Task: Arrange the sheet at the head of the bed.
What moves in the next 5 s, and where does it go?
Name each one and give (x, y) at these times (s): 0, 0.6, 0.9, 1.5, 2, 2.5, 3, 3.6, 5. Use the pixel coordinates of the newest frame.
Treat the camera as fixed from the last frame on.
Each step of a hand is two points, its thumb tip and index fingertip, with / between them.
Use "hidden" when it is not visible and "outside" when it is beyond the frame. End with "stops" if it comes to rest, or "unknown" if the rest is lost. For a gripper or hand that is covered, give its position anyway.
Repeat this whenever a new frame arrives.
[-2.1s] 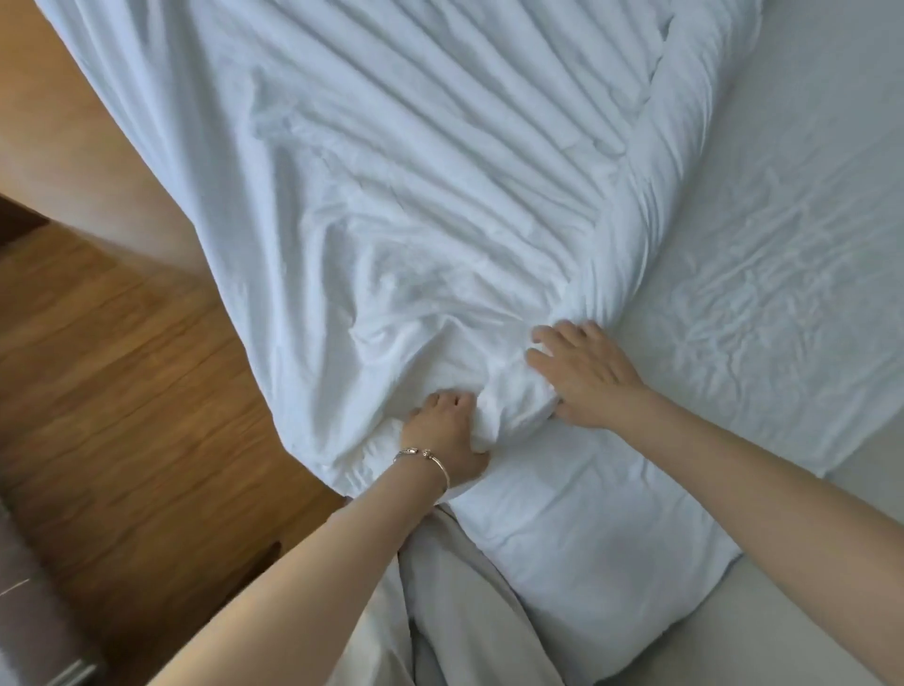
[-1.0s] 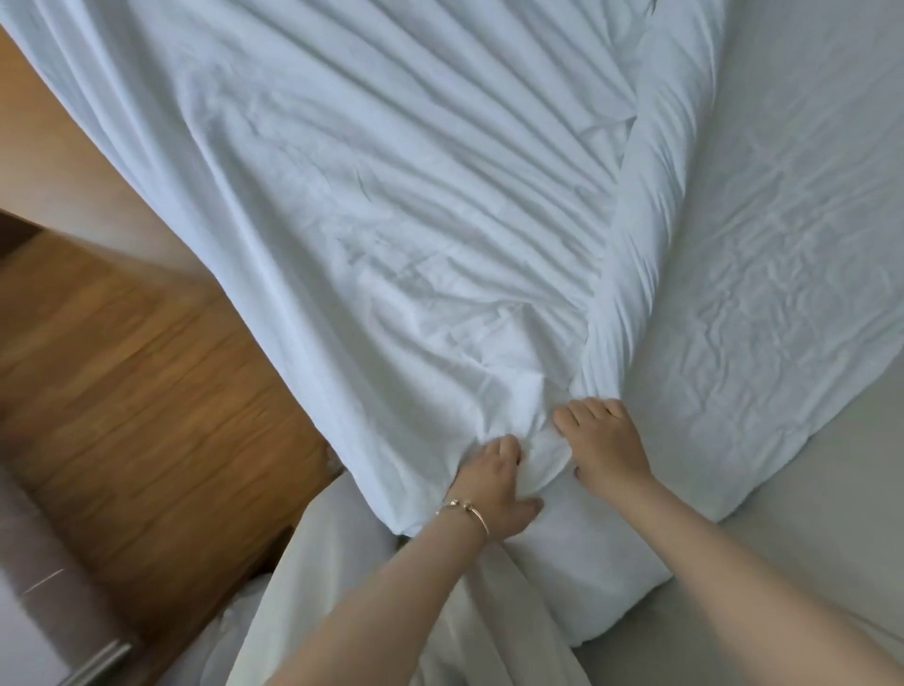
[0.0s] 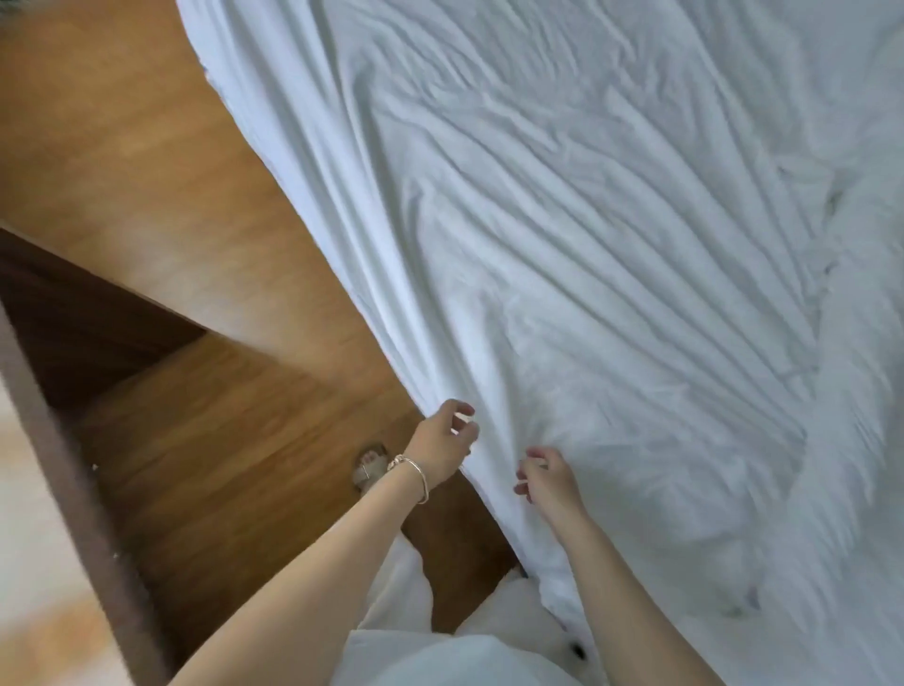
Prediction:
left hand: (473, 424)/(473, 418) outside outside outside outside outside outside outside outside
right hand: (525, 459)/(523, 453) outside outside outside outside outside outside outside outside

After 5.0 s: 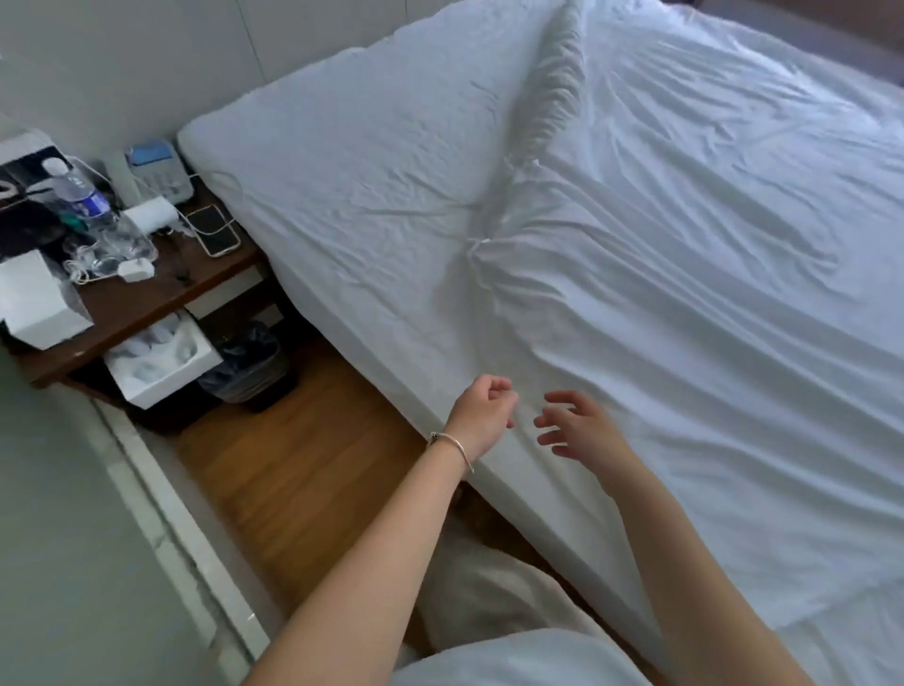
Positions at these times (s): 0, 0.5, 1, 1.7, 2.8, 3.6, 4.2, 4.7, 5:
white bed sheet: (720, 269) (720, 269) (631, 108) (653, 154) (620, 159) (588, 143) (554, 111) (556, 132) (530, 120)
left hand: (510, 393)/(510, 386) (496, 201)/(500, 203) (507, 174)/(523, 174) (557, 186)/(573, 190) (493, 188)/(504, 189) (485, 197)/(498, 202) (425, 161)/(437, 175) (422, 190)/(420, 183) (352, 195)/(360, 178)
right hand: (545, 410)/(543, 402) (515, 206)/(518, 204) (526, 160)/(541, 163) (586, 248)/(595, 260) (556, 243)/(573, 238) (512, 205)/(515, 216) (485, 177)/(494, 172) (513, 194)/(513, 205) (451, 192)/(459, 189)

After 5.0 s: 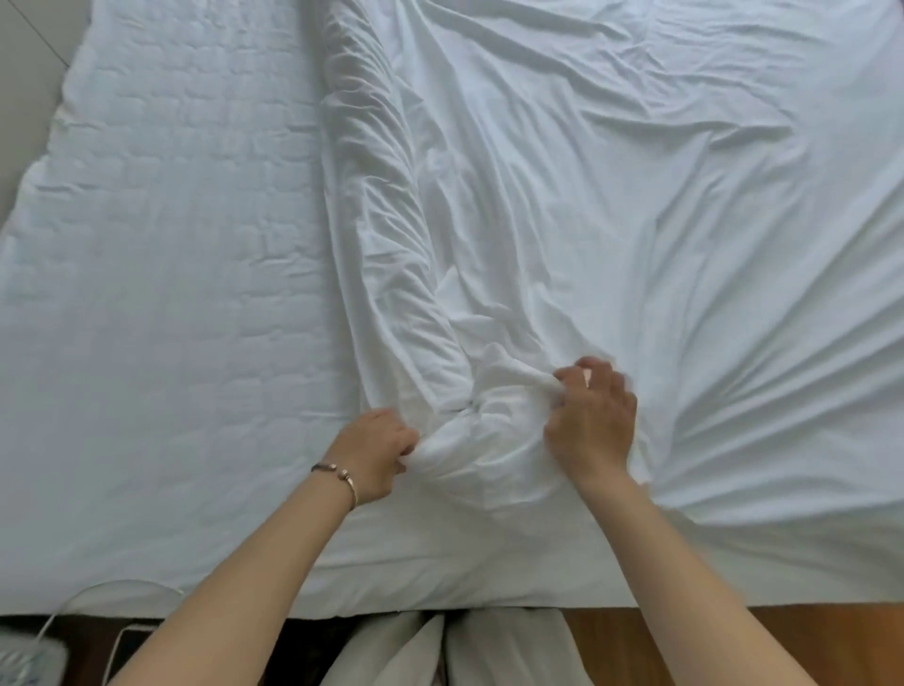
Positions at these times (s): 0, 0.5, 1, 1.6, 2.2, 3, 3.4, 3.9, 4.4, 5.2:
white bed sheet: (607, 240) (592, 270) (553, 294) (571, 301) (589, 312) (491, 328) (474, 335) (442, 340) (417, 375) (394, 359)
left hand: (395, 486)/(400, 465) (464, 477)/(491, 411) (382, 521)/(386, 447) (446, 535)/(445, 452) (439, 516)/(425, 483) (344, 544)/(341, 494) (360, 541)/(356, 495) (286, 564)/(267, 506) (288, 554)/(260, 492) (274, 528)/(250, 501)
right hand: (566, 404)/(560, 384) (516, 440)/(526, 436) (461, 470)/(469, 468) (556, 486)/(523, 456) (454, 527)/(457, 469) (408, 576)/(405, 557) (352, 527)/(366, 517) (351, 556)/(372, 565) (333, 501)/(355, 506) (289, 464)/(293, 469)

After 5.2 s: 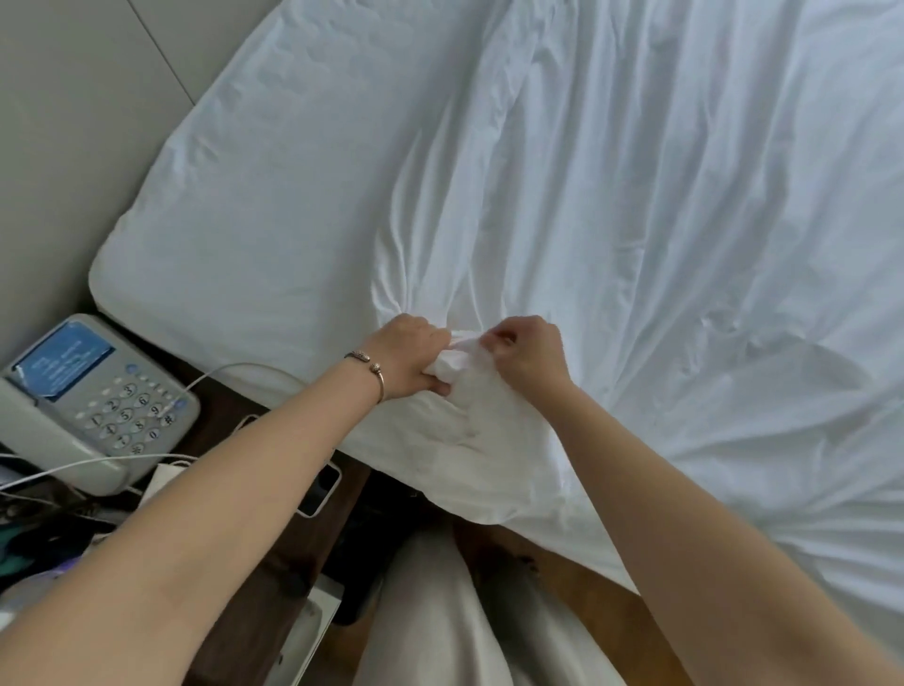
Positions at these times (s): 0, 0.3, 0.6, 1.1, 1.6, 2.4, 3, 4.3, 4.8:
white bed sheet: (664, 283) (664, 259) (680, 268) (672, 227) (608, 243) (589, 265) (592, 264) (607, 265) (601, 269)
left hand: (454, 389)/(437, 354) (400, 401)/(401, 354) (461, 393)/(464, 346) (369, 414)/(383, 359) (429, 396)/(412, 368) (405, 407)/(376, 350) (382, 411)/(363, 343) (386, 333)/(382, 371) (352, 338)/(355, 378)
right hand: (495, 337)/(489, 344) (521, 364)/(521, 369) (495, 363)/(483, 335) (503, 413)/(478, 378) (428, 353)/(433, 357) (403, 323)/(407, 305) (509, 417)/(513, 415) (458, 339)/(462, 332) (483, 341)/(488, 345)

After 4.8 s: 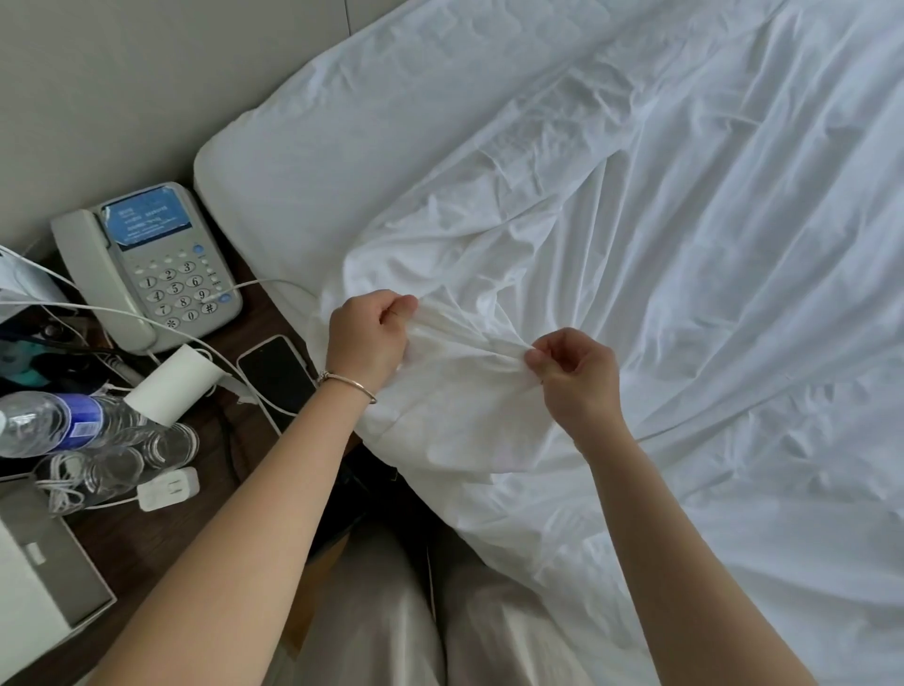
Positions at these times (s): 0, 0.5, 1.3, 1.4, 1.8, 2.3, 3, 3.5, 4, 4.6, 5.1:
white bed sheet: (692, 325) (679, 322) (697, 305) (707, 292) (721, 271) (638, 249) (521, 208) (528, 156) (521, 234) (607, 306) (629, 351)
left hand: (404, 296)/(391, 335) (468, 328)/(442, 335) (441, 348)/(432, 369) (409, 341)/(409, 359) (433, 346)/(423, 392) (298, 314)/(302, 326) (303, 299)/(290, 291) (249, 213)/(165, 152) (316, 263)/(301, 286) (396, 377)/(334, 343) (408, 497)/(403, 511)
right hand: (531, 353)/(535, 358) (477, 372)/(488, 381) (483, 379)/(489, 383) (511, 367)/(516, 372) (464, 379)/(463, 401) (391, 305)/(368, 242) (388, 229)/(381, 210) (330, 175)/(294, 118) (364, 345)/(396, 334) (442, 499)/(454, 472) (485, 540)/(483, 540)

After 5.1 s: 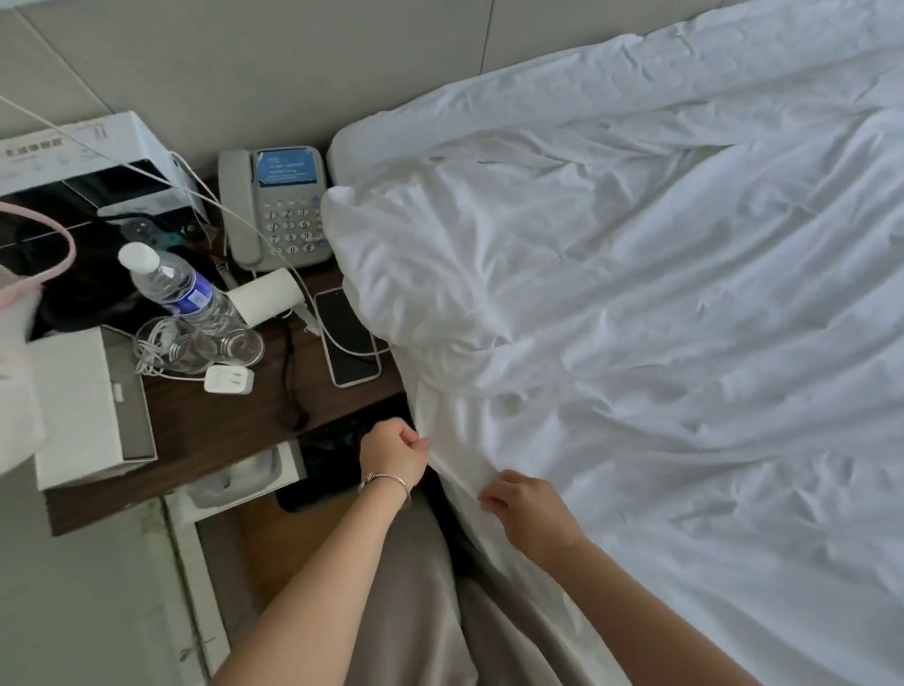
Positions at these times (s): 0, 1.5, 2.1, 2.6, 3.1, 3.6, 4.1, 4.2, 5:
white bed sheet: (657, 354) (562, 256) (584, 293) (563, 229) (555, 260) (505, 173) (554, 165) (574, 181) (666, 364)
left hand: (427, 439)/(420, 448) (378, 281)/(348, 262) (379, 339)/(384, 339) (345, 236)/(344, 218) (424, 221)/(403, 227) (361, 110)/(353, 105) (455, 156)/(464, 148) (483, 225)/(487, 224) (478, 404)/(443, 377)
right hand: (485, 494)/(482, 499) (428, 295)/(433, 290) (463, 379)/(468, 378) (465, 210)/(462, 189) (510, 201)/(501, 156) (469, 64)/(462, 59) (479, 209)/(481, 198) (495, 249)/(493, 240) (543, 489)/(546, 476)

